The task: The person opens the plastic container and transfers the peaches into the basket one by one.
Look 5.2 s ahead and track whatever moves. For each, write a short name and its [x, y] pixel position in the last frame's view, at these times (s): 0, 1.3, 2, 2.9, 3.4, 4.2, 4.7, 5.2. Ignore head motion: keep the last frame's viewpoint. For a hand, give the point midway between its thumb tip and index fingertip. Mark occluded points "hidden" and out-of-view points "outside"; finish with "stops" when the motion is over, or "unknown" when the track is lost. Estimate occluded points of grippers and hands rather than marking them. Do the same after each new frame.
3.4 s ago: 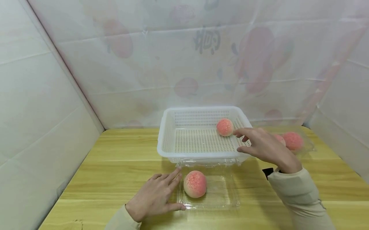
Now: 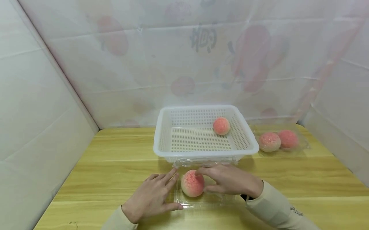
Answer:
pink and cream peach: [193, 183] [192, 184] [193, 186] [194, 185] [195, 186] [200, 188] [203, 187] [207, 187]
right hand: [205, 184] [196, 186] [195, 192] [196, 191] [199, 192] [204, 194] [206, 192] [208, 190]

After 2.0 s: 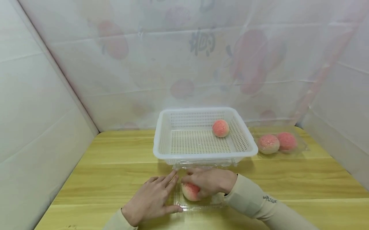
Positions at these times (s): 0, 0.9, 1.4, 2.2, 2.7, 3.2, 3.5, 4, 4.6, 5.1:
pink and cream peach: [193, 188] [194, 187] [195, 188] [200, 190] [203, 189] [207, 189] [209, 188] [212, 189] [217, 189] [222, 188]
right hand: [194, 194] [196, 193] [199, 194] [204, 196] [206, 193] [208, 192] [209, 190] [213, 192] [217, 193] [221, 192]

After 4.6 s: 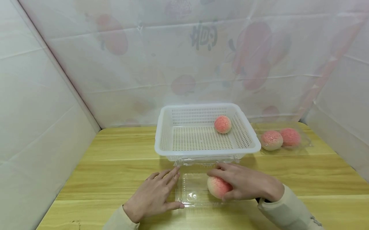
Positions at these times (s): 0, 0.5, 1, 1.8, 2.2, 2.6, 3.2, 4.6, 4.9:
pink and cream peach: [219, 186] [224, 185] [230, 184] [238, 190] [245, 191] [247, 186] [250, 180] [252, 158] [250, 152]
right hand: [219, 190] [223, 189] [229, 186] [238, 190] [245, 191] [248, 187] [250, 183] [250, 158] [248, 153]

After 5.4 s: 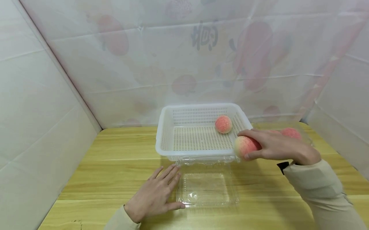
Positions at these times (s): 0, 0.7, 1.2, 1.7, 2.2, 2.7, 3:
pink and cream peach: [247, 147] [240, 138] [237, 135] [234, 132] [233, 130] [232, 127] [230, 126]
right hand: [247, 147] [241, 140] [238, 135] [237, 132] [236, 129] [235, 126] [234, 126]

